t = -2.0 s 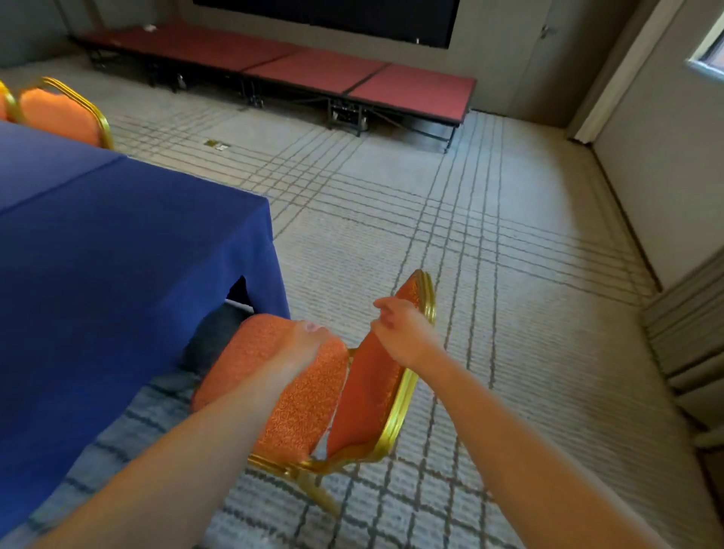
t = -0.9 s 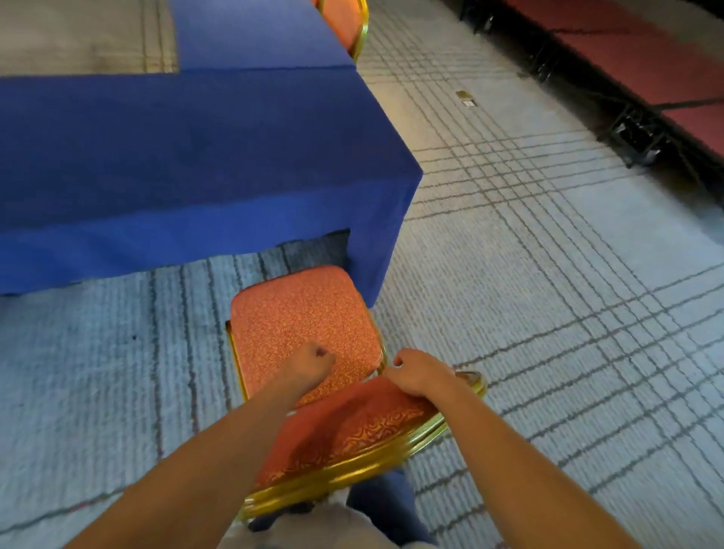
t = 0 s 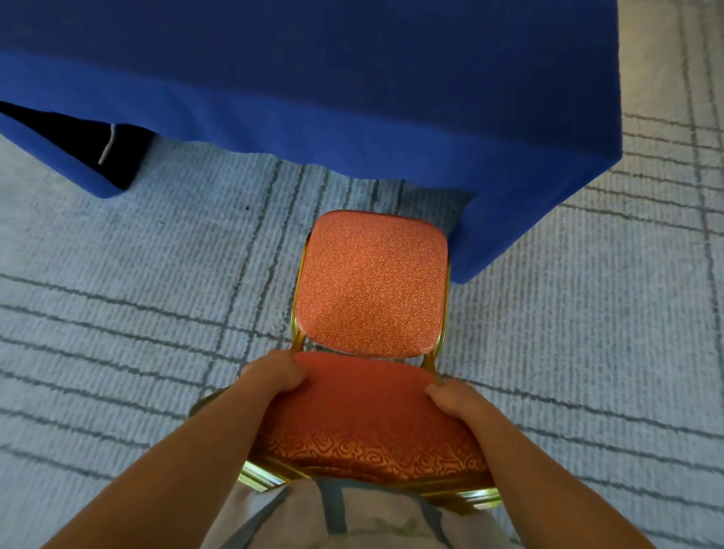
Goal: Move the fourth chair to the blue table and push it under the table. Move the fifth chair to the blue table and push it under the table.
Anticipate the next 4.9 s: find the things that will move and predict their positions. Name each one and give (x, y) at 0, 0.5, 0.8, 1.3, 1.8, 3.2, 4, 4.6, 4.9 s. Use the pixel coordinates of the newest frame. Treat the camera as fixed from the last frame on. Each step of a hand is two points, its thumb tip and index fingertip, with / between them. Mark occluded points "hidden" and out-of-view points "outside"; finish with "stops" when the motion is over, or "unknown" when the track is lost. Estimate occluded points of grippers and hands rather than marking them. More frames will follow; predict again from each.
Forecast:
orange banquet chair with gold frame: (366, 340) (366, 342) (366, 328) (370, 262) (384, 208) (221, 125) hidden hidden hidden
left hand: (303, 368)/(287, 364) (301, 369)/(267, 374) (299, 346)/(264, 356) (296, 257)/(267, 269) (331, 160)/(307, 170) (69, 74)/(75, 96) outside outside outside
right hand: (425, 384)/(430, 384) (422, 380)/(433, 393) (418, 356)/(429, 386) (420, 285)/(421, 313) (447, 191)/(453, 206) (122, 71)/(136, 73) outside outside outside

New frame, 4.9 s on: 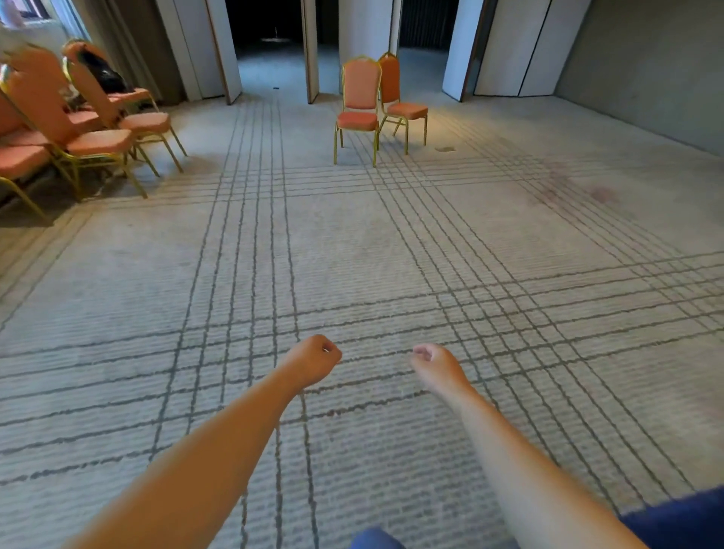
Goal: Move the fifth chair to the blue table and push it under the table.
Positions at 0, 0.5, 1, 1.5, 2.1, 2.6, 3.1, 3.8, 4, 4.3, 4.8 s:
left hand: (340, 348)/(338, 355) (338, 218)/(336, 224) (335, 164)/(334, 169) (333, 132)/(332, 136) (348, 109)/(346, 111) (360, 93)/(358, 94) (369, 88)/(368, 90) (368, 79)/(368, 82) (363, 76)/(363, 79) (355, 78)/(356, 79) (353, 85)/(355, 87)
right hand: (408, 356)/(410, 350) (383, 223)/(384, 225) (369, 166)/(371, 169) (363, 132)/(365, 135) (377, 102)/(378, 106) (383, 87)/(385, 91) (388, 82)/(390, 85) (381, 69)/(381, 72) (376, 67)/(376, 70) (365, 72)/(365, 75) (355, 80)/(353, 83)

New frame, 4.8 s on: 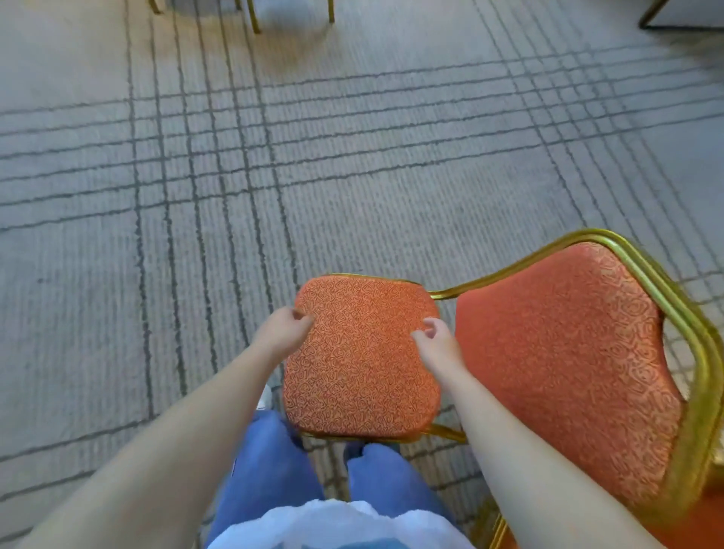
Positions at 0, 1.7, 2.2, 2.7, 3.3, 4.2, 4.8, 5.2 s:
orange banquet chair with gold frame: (413, 360) (418, 350) (416, 348) (421, 337) (421, 339) (218, 316) outside outside
right hand: (412, 332)/(419, 322) (433, 334)/(425, 346) (434, 330)/(425, 346) (439, 319)/(427, 337) (443, 304)/(435, 326) (216, 257)/(253, 287) outside outside

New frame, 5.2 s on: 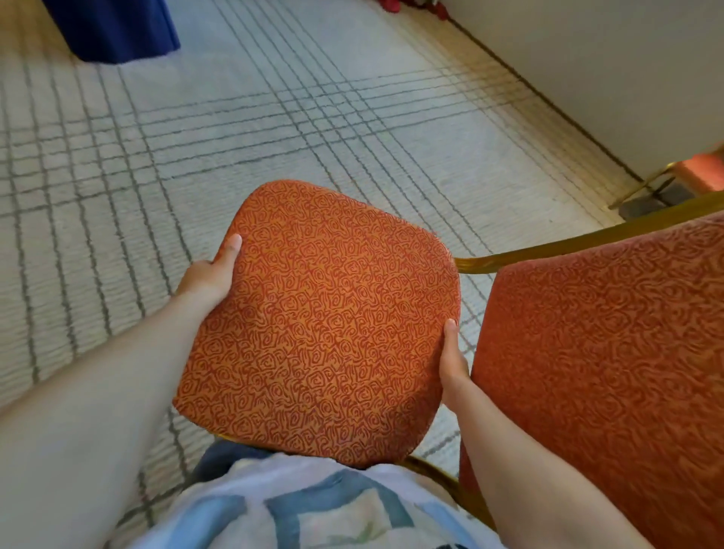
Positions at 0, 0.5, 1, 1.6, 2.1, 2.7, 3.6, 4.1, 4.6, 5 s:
orange banquet chair with gold frame: (413, 345) (340, 218) (311, 124) (309, 50) outside outside outside outside outside outside
left hand: (237, 234)/(221, 271) (184, 113)/(179, 163) (168, 43)/(167, 91) outside/(188, 30) outside outside outside outside outside outside
right hand: (447, 315)/(427, 342) (366, 195)/(359, 226) (331, 91)/(332, 122) (325, 31)/(321, 60) outside/(299, 12) outside outside outside outside outside

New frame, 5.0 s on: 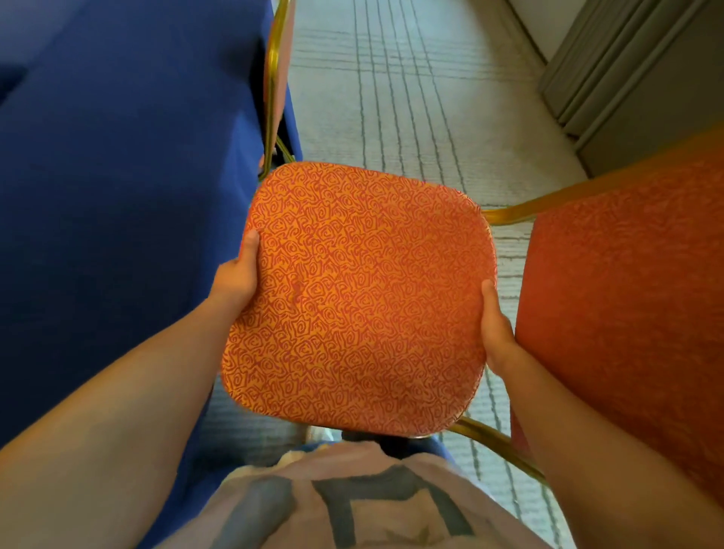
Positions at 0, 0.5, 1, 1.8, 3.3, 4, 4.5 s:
orange banquet chair with gold frame: (450, 311) (437, 191) (410, 198) (399, 235) (405, 234) stops
left hand: (254, 227)/(255, 263) (287, 134)/(292, 183) (292, 164)/(293, 193) (303, 209)/(297, 233) (375, 149)/(376, 152) (441, 116)/(438, 125) (470, 127)/(465, 139)
right hand: (480, 277)/(458, 301) (452, 146)/(443, 181) (418, 175)/(415, 187) (405, 217)/(401, 227) (426, 143)/(424, 147) (481, 83)/(474, 86) (482, 103)/(469, 105)

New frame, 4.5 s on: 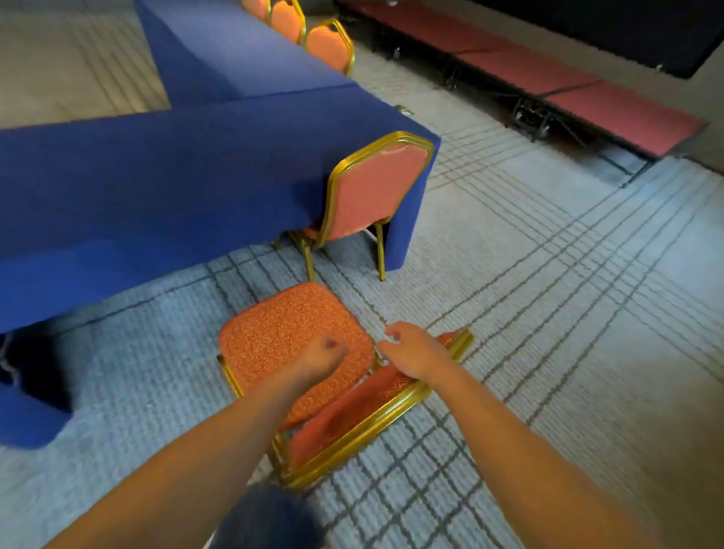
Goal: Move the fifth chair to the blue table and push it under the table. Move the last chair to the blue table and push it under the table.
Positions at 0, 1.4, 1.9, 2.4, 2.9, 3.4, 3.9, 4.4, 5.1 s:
orange banquet chair with gold frame: (328, 391) (336, 378) (333, 382) (325, 369) (285, 312) (263, 253) (270, 242) (267, 234) (256, 219)
left hand: (352, 348)/(346, 356) (307, 399)/(296, 421) (314, 412)/(293, 447) (298, 397)/(276, 434) (250, 324)/(236, 353) (214, 238)/(205, 260) (214, 225)/(205, 246) (211, 218)/(196, 233) (194, 200)/(198, 207)
right hand: (377, 337)/(385, 329) (398, 353)/(405, 355) (394, 351)/(406, 346) (386, 337)/(400, 350) (341, 286)/(352, 298) (303, 221)/(312, 233) (298, 209)/(306, 215) (288, 202)/(302, 208) (234, 169)/(239, 181)

